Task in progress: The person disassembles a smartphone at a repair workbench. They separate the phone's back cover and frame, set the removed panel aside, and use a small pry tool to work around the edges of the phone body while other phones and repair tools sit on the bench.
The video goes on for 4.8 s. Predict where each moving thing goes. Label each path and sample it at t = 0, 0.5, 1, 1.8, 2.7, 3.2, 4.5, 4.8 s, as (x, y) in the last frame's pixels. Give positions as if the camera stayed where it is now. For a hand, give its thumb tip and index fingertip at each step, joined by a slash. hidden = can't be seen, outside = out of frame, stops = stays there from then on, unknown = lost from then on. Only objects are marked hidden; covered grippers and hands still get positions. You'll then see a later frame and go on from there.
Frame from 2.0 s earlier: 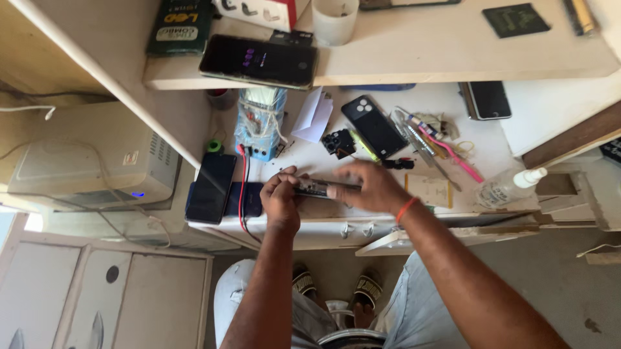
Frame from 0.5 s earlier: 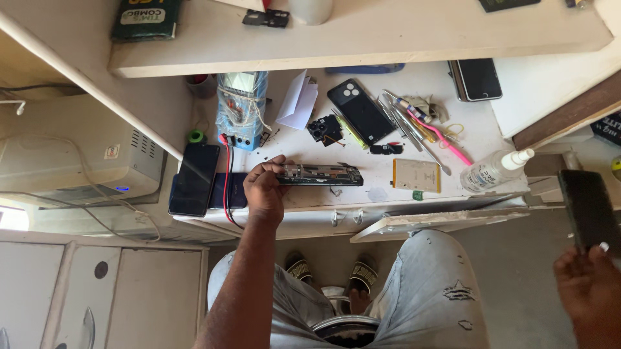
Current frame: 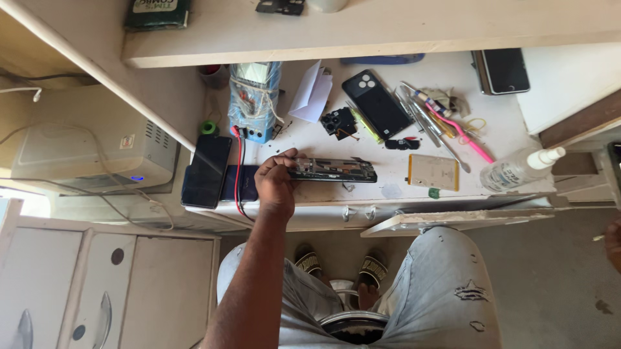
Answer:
opened smartphone frame: (332, 171) (333, 170) (338, 166) (336, 157) (337, 159) (334, 158) (341, 160) (341, 155)
left hand: (285, 173)/(291, 164) (287, 173)/(293, 164) (295, 164)/(299, 160) (310, 139)/(304, 129) (330, 158)/(316, 145) (329, 159)/(314, 148) (330, 156)/(313, 146) (333, 148)/(315, 145)
right hand: outside (618, 223)/(617, 224) (391, 191)/(393, 174) (351, 163)/(353, 155) (357, 167)/(357, 159) (351, 176)/(344, 163) (372, 175)/(381, 161) (375, 169)/(376, 156)

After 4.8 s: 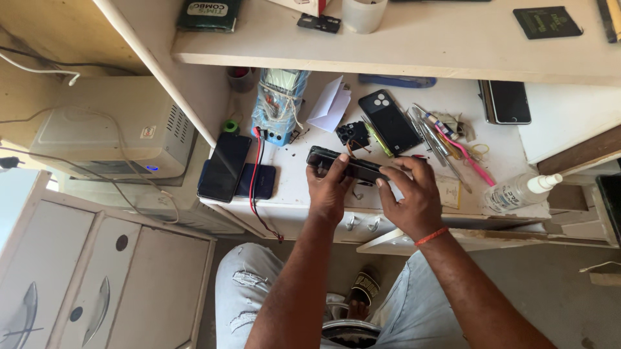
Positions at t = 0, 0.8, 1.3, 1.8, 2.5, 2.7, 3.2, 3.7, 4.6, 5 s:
opened smartphone frame: (350, 167) (352, 166) (362, 163) (374, 155) (388, 150) (379, 152) (370, 151) (373, 157) (374, 163) (376, 163)
black phone screen panel: (350, 163) (352, 165) (362, 162) (374, 155) (390, 152) (381, 152) (371, 151) (374, 157) (375, 163) (377, 163)
left hand: (343, 159)/(324, 155) (323, 156)/(337, 151) (338, 156)/(350, 155) (318, 155)/(332, 146) (325, 154)/(338, 153) (343, 159)/(362, 161) (346, 154)/(365, 168) (351, 159)/(366, 172) (348, 156)/(362, 171) (348, 157)/(364, 168)
right hand: (382, 182)/(384, 169) (368, 166)/(379, 162) (360, 162)/(372, 154) (386, 148)/(387, 146) (403, 144)/(394, 138) (398, 144)/(385, 139) (387, 129)/(385, 125) (369, 153)/(391, 124) (362, 148)/(379, 133) (363, 148)/(381, 133)

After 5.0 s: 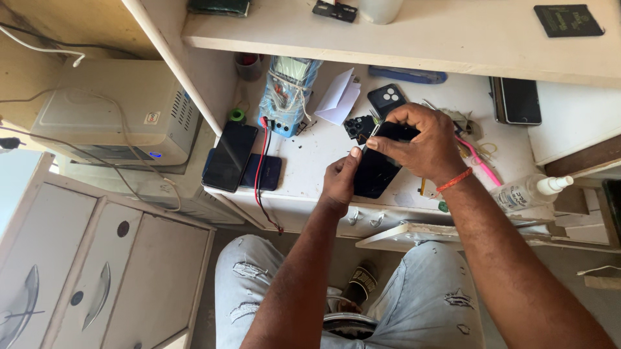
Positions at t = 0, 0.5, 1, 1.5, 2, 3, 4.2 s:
opened smartphone frame: (382, 159) (376, 152) (348, 148) (330, 151) (328, 153) (342, 156) (352, 157)
black phone screen panel: (383, 159) (377, 152) (349, 148) (332, 151) hidden hidden hidden
small thin pry blade: hidden hidden hidden hidden (375, 176) (348, 117) hidden
left hand: (354, 151)/(369, 163) (346, 149)/(365, 161) (337, 149)/(350, 153) (331, 152)/(335, 156) (338, 159)/(336, 156) (353, 174)/(352, 162) (364, 175)/(355, 165)
right hand: (371, 143)/(390, 128) (371, 137)/(381, 113) (384, 137)/(382, 114) (370, 211)/(370, 185) (379, 178)/(380, 173) (353, 106)/(351, 107) (372, 125)/(369, 123)

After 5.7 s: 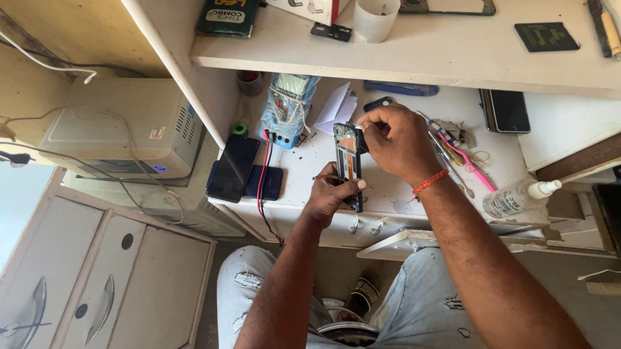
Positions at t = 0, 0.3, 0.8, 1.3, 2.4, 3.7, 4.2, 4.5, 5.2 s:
opened smartphone frame: (348, 166) (347, 165) (349, 166) (350, 167) (355, 166) (357, 165) (360, 171) (365, 171) (369, 172)
small thin pry blade: (358, 128) (358, 125) (359, 126) (360, 131) (370, 161) (371, 155) (378, 156) (383, 165) (388, 168)
left hand: (361, 184)/(351, 174) (361, 181)/(350, 173) (363, 184)/(352, 175) (363, 185)/(353, 174) (371, 177)/(354, 149) (356, 134)/(345, 142) (365, 144)/(358, 153) (372, 144)/(363, 154) (378, 145)/(367, 153)
right hand: (367, 124)/(364, 122) (373, 124)/(367, 123) (369, 122)/(366, 122) (372, 133)/(366, 131) (380, 156)/(377, 152) (380, 157)/(377, 151) (385, 161)/(388, 154) (392, 169)/(393, 161) (395, 176)/(396, 169)

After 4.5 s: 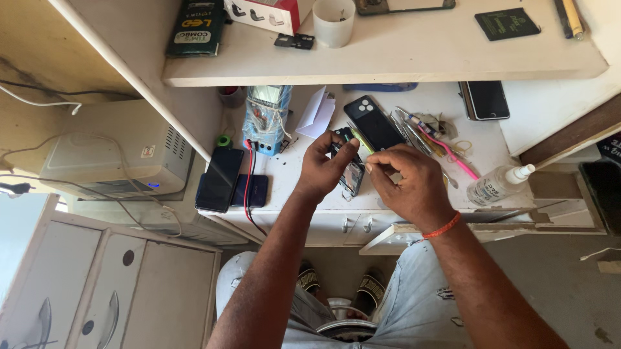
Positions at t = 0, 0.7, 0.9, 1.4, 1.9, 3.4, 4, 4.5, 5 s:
small thin pry blade: (363, 163) (367, 166) (368, 166) (371, 170) (373, 167) hidden hidden (378, 169) (376, 169)
left hand: (355, 143)/(347, 153) (360, 143)/(351, 152) (362, 141)/(351, 151) (364, 140)/(353, 149) (363, 139)/(353, 150) (369, 139)/(355, 151) (376, 136)/(364, 150) (371, 137)/(356, 155) (369, 137)/(351, 153)
right hand: (372, 166)/(372, 159) (376, 173)/(376, 166) (375, 174)/(375, 166) (377, 176)/(379, 169) (381, 174)/(379, 167) (381, 166)/(381, 165) (384, 166)/(386, 167) (383, 171)/(384, 168) (381, 177)/(381, 171)

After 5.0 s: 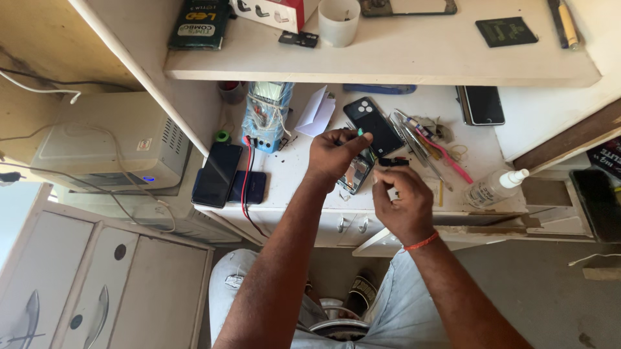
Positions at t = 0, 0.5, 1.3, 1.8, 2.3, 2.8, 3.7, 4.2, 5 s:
opened smartphone frame: (356, 167) (356, 167) (354, 169) (354, 169) (355, 169) (356, 168) (353, 168) (349, 175) (321, 168)
black phone screen panel: (368, 154) (368, 154) (367, 157) (367, 158) (367, 158) (368, 157) (366, 158) (360, 166) (335, 154)
small thin pry blade: (374, 170) (376, 168) (367, 178) (358, 192) (358, 193) (357, 196) hidden hidden hidden
left hand: (368, 138)/(349, 153) (367, 138)/(353, 151) (366, 136)/(349, 151) (365, 138)/(353, 150) (366, 138)/(349, 152) (365, 139)/(353, 151) (363, 138)/(355, 149) (350, 130)/(345, 144) (314, 143)/(321, 153)
right hand: (378, 178)/(378, 172) (381, 175)/(383, 168) (370, 184)/(370, 178) (362, 196)/(362, 193) (363, 198)/(361, 196) (364, 201)/(361, 200) (374, 180)/(379, 163) (371, 165)/(362, 165) (326, 162)/(333, 150)

